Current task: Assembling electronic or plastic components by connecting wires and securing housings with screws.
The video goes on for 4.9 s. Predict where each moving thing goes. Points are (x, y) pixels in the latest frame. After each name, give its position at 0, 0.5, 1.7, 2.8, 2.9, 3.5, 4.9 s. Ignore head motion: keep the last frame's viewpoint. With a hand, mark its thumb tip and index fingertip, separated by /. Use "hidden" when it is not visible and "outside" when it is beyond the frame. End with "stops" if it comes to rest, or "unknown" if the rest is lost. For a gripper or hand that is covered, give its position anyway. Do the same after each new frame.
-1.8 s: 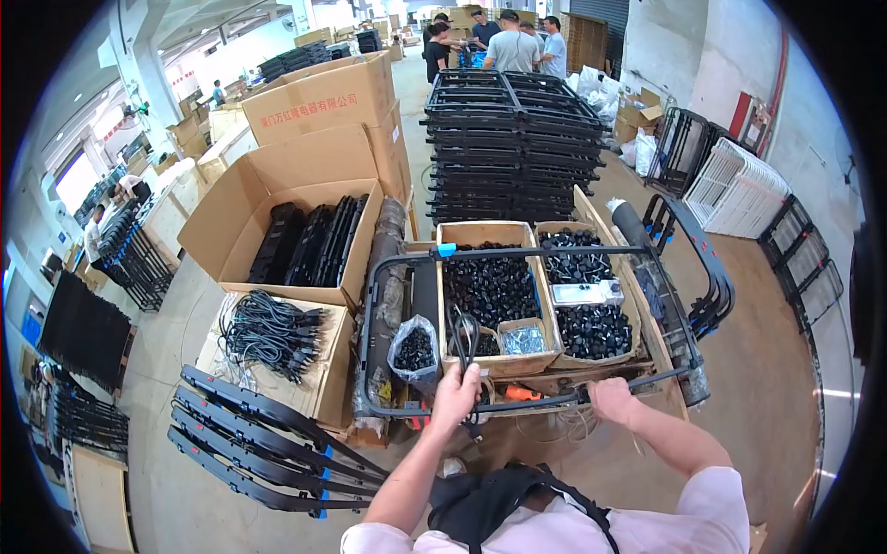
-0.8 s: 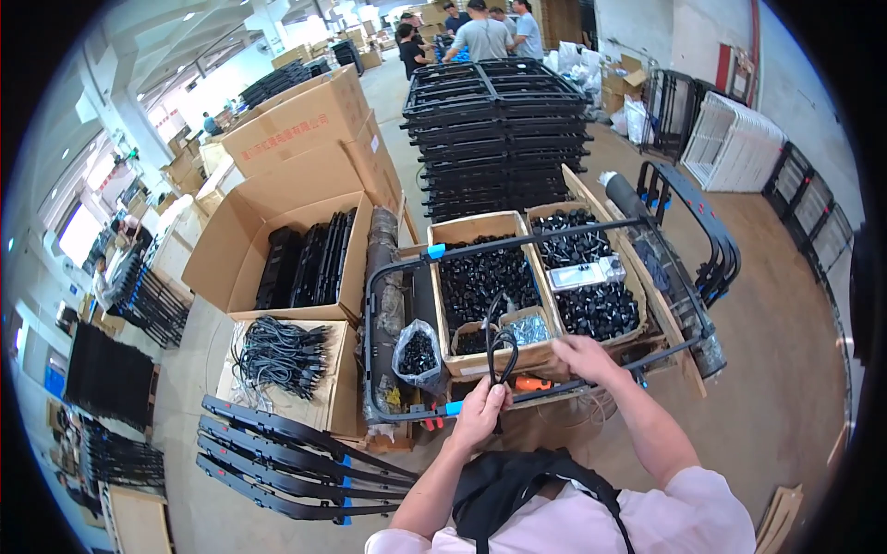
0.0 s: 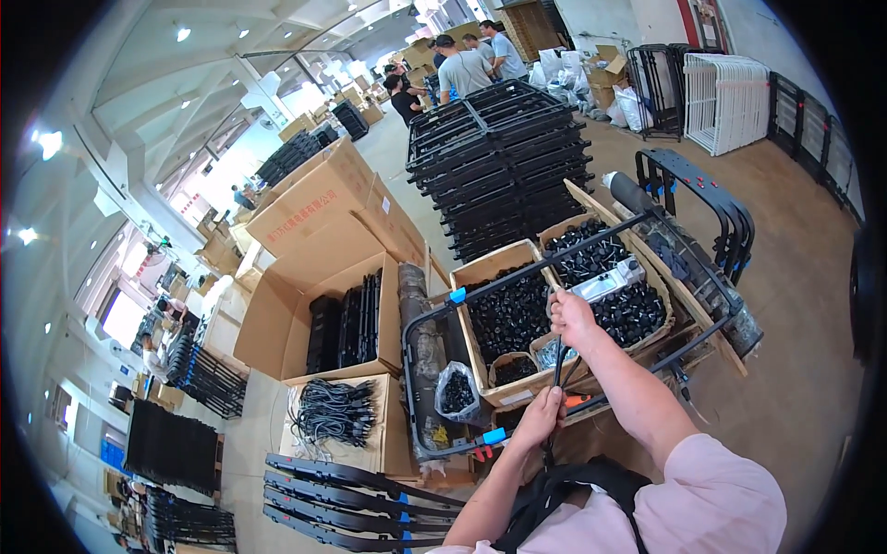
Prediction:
black power cord: (557, 377) (562, 389) (561, 400) (526, 457) (524, 467) (487, 479) (479, 478)
left hand: (557, 388)/(564, 402) (550, 418)/(555, 432) (531, 368)/(556, 372) (490, 461)/(501, 455) (488, 465)/(502, 459) (478, 481)/(487, 483) (462, 458)/(471, 459)
right hand: (558, 291)/(551, 299) (585, 258)/(581, 260) (573, 404)/(570, 404) (532, 458)/(529, 472) (529, 467)/(529, 480) (488, 483)/(503, 496) (482, 477)/(486, 490)

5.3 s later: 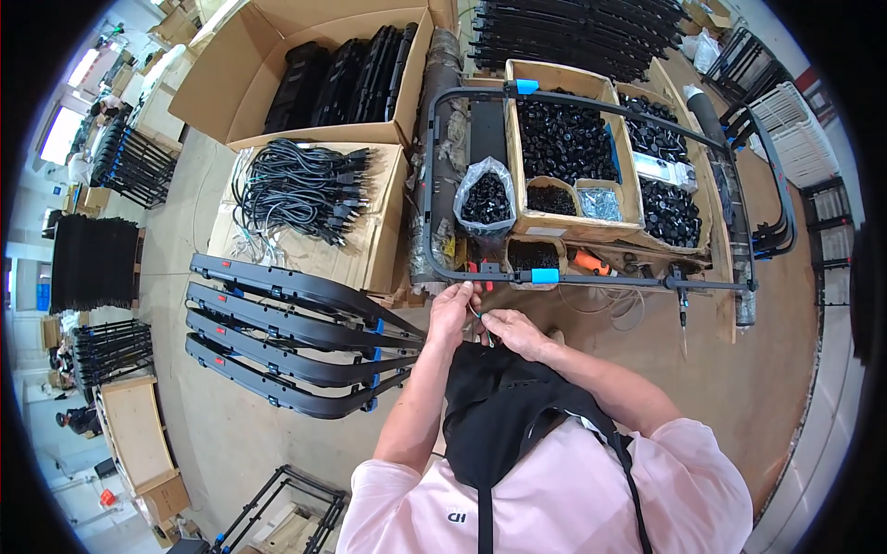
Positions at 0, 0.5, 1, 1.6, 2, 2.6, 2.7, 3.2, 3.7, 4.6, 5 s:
black power cord: (481, 317) (478, 306) (476, 309) (468, 304) (466, 287) (458, 268) (460, 266) (461, 266) (461, 265) (460, 260) (461, 258)
left hand: (469, 283)/(479, 289) (458, 298)/(452, 296) (480, 332)/(477, 323) (469, 330)/(478, 334) (463, 317)/(468, 314) (464, 298)/(471, 301) (466, 296)/(477, 297) (468, 296)/(475, 296) (469, 292)/(476, 295) stops
right hand: (484, 318)/(480, 334) (481, 304)/(475, 321) (478, 288)/(469, 303) (464, 256)/(472, 265) (482, 194)/(472, 205) (442, 213)/(451, 222) (440, 209)/(448, 215) (436, 208)/(443, 213) (434, 208)/(442, 212) (494, 179)/(491, 179) (491, 197)/(484, 191)

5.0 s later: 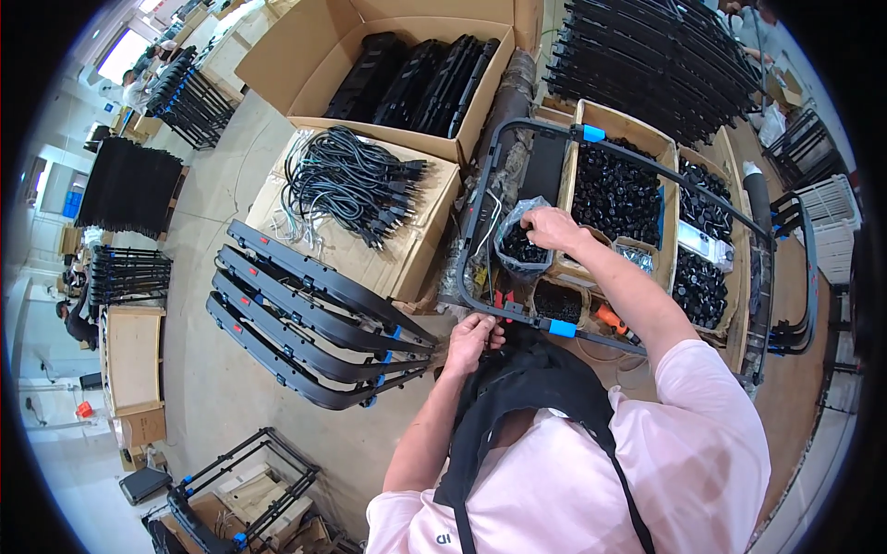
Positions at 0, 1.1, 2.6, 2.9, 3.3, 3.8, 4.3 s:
black power cord: (491, 287) (494, 287) (496, 300) (499, 300) (485, 324) (483, 327) (477, 328)
small black cord clip: (528, 226) (504, 357) (492, 327) (490, 331) (479, 327) stops
left hand: (491, 318)/(496, 324) (493, 317)/(498, 324) (491, 317)/(497, 324) (488, 329)/(494, 337) (480, 333)/(483, 329) stops
right hand: (533, 235)/(528, 227) (519, 372)/(520, 362) (500, 318)/(494, 323) (495, 333)/(491, 331) (489, 326)/(484, 319) (493, 325)/(490, 317) (485, 331)/(477, 326)

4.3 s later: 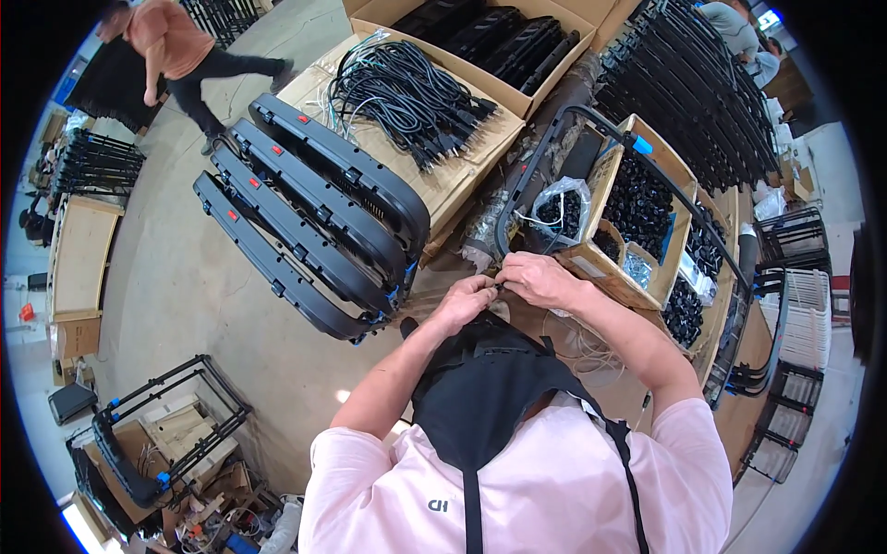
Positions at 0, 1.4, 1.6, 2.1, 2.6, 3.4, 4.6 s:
black power cord: (498, 284) (520, 280) (500, 283) (503, 283) (493, 268) (495, 255) (501, 256)
black tubular metal frame: (610, 346) (610, 346) (610, 346) (610, 346) (610, 346) (610, 346) (623, 333)
red-handled pliers: (523, 263) (523, 263) (515, 268) (533, 334) (534, 335) (542, 340) (526, 322)
left hand: (496, 292)/(498, 293) (500, 292)/(501, 297) (492, 292)/(495, 299) (501, 295)/(504, 302) (495, 288)/(498, 294) (500, 279)/(505, 283) (530, 243)/(513, 231)
right hand: (511, 287)/(505, 281) (504, 281)/(517, 276) (501, 273)/(509, 275) (508, 344)/(518, 324) (504, 344)/(518, 317) (499, 350)/(528, 313) (483, 334)/(526, 303)

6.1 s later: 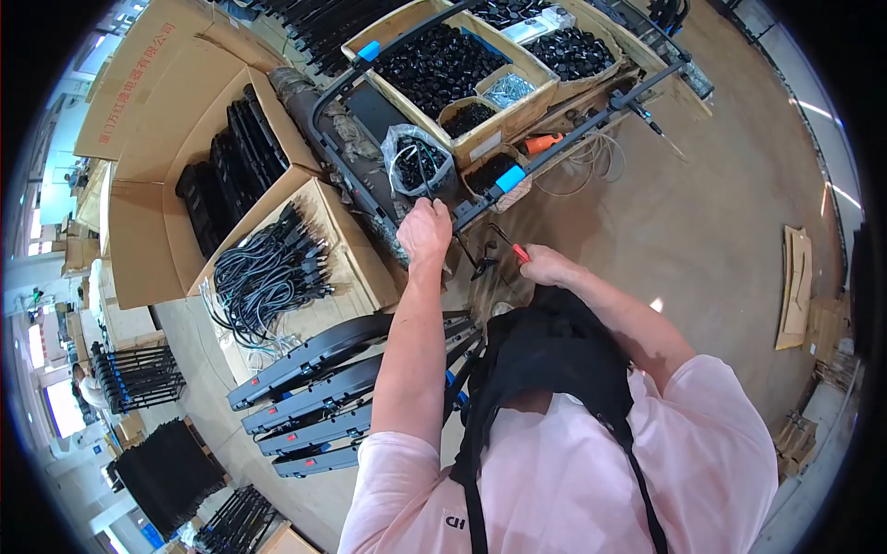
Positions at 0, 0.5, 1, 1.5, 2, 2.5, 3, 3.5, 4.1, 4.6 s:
red-handled pliers: (514, 248) (470, 227) (460, 227) stops
black vented plastic housing: hidden (236, 155) (224, 153) (225, 146) (297, 141) (368, 168) (373, 167) (373, 170) stops
left hand: (437, 200)/(429, 213) (432, 201)/(424, 206) (261, 188)/(251, 193) (239, 185)/(232, 192) (331, 206)/(342, 205) (405, 228)/(377, 234) (404, 224)/(380, 226) (397, 227)/(373, 227) (522, 198)/(518, 195) (520, 188)/(503, 173)
right hand: (525, 271)/(525, 263) (470, 255)/(473, 238) (491, 257)/(484, 241) (565, 210)/(549, 205) (413, 133)/(403, 132) (409, 183)/(410, 179) (408, 179)/(412, 176) (409, 176)/(412, 173) (586, 178)/(589, 191) (542, 156)/(539, 164)

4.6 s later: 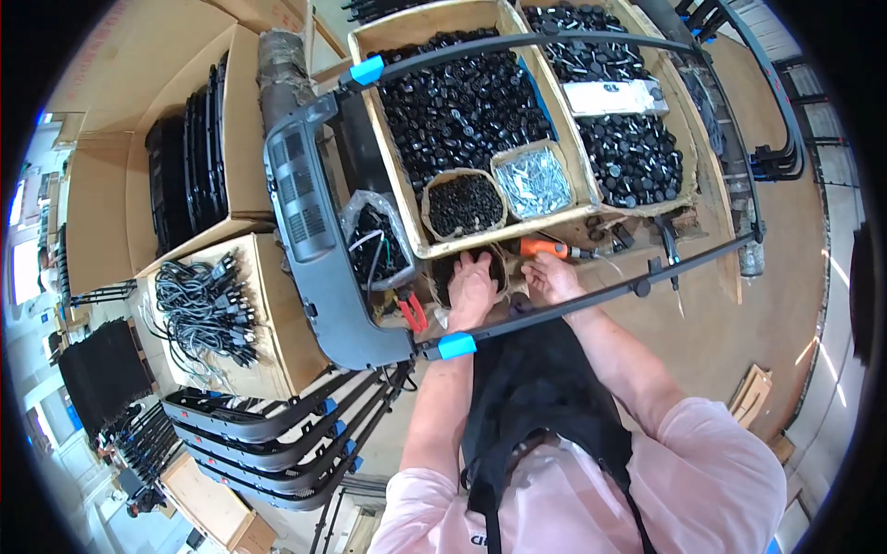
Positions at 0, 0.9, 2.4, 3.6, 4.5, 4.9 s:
orange pneumatic screwdriver: (545, 249) (586, 299) (534, 328) (240, 250) (241, 265) (292, 327)
handful of small black screws: (471, 266) (468, 270) (436, 377) (373, 293) (378, 288) (367, 311)
left hand: (493, 286)/(483, 261) (464, 249)/(473, 263) (407, 356)/(427, 354) (350, 277)/(364, 263) (355, 270)/(368, 259) (338, 293)/(355, 284)
right hand: (537, 253)/(530, 257) (586, 280)/(578, 281) (503, 351)/(479, 294) (270, 256)/(257, 216) (269, 272)/(251, 248) (336, 318)/(306, 268)

